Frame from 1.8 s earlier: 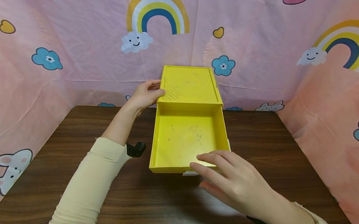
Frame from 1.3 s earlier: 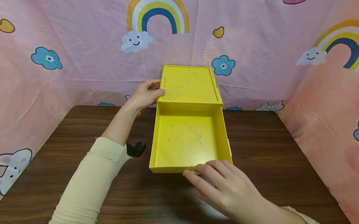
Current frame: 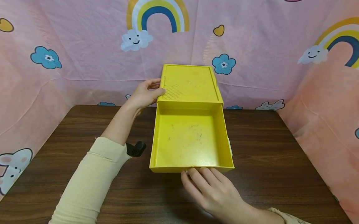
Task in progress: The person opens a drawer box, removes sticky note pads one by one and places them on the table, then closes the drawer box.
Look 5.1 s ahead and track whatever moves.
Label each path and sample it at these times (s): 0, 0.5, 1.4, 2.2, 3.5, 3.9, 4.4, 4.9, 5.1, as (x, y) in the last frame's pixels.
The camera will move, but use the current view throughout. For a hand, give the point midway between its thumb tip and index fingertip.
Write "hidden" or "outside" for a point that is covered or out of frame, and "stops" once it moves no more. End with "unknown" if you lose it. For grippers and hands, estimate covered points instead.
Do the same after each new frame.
yellow plastic drawer: (191, 139) (191, 139) (191, 136) (190, 131) (190, 124) (190, 121) (190, 118) (190, 115) (190, 114)
right hand: (182, 174) (183, 173) (183, 164) (183, 153) (181, 136) (181, 131) (182, 124) (182, 119) (181, 117)

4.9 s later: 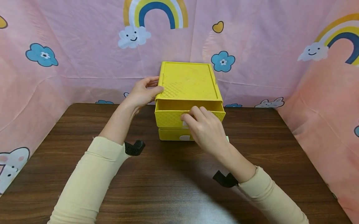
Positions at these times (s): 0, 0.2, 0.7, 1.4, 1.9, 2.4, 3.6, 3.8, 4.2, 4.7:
right hand: (180, 117) (179, 115) (179, 110) (178, 107) (178, 107) (178, 109) (185, 122) (184, 124) (182, 125) (181, 125)

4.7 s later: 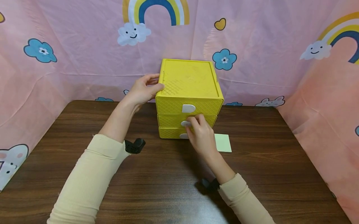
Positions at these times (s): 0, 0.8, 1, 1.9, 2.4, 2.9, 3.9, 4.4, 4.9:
yellow plastic drawer: (187, 121) (187, 122) (187, 123) (187, 125) (187, 127) (187, 129) (187, 134) (186, 137) (186, 139)
right hand: (181, 123) (181, 123) (181, 124) (181, 131) (180, 135) (181, 138) (183, 147) (184, 154) (183, 159)

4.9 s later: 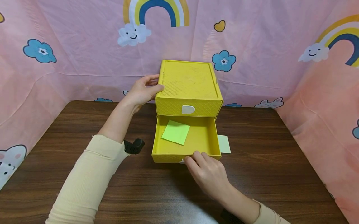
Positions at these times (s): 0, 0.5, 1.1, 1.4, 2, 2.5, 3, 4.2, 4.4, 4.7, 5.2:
yellow plastic drawer: (186, 140) (186, 144) (187, 146) stops
right hand: (183, 160) (182, 166) (183, 173) (183, 175) (182, 178) (182, 178) (183, 178) (184, 181) (184, 180) (183, 178) (186, 171)

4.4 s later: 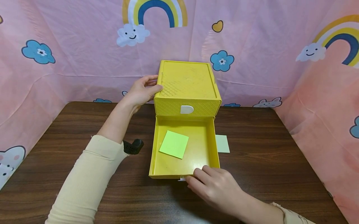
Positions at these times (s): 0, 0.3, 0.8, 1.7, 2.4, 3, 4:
right hand: (183, 179) (182, 178) (184, 171) (178, 155) (173, 144) (165, 144) (162, 150)

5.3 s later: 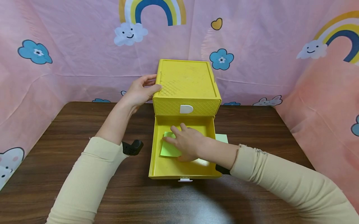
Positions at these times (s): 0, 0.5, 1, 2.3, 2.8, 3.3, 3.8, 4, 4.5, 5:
bright green sticky note pad: (173, 144) (176, 145) (182, 148) (213, 136) (224, 133) (230, 133) (231, 135) (232, 136) (235, 138) (237, 141)
right hand: (164, 149) (167, 150) (173, 153) (203, 142) (215, 137) (221, 137) (223, 137) (224, 138) (227, 139) (230, 141)

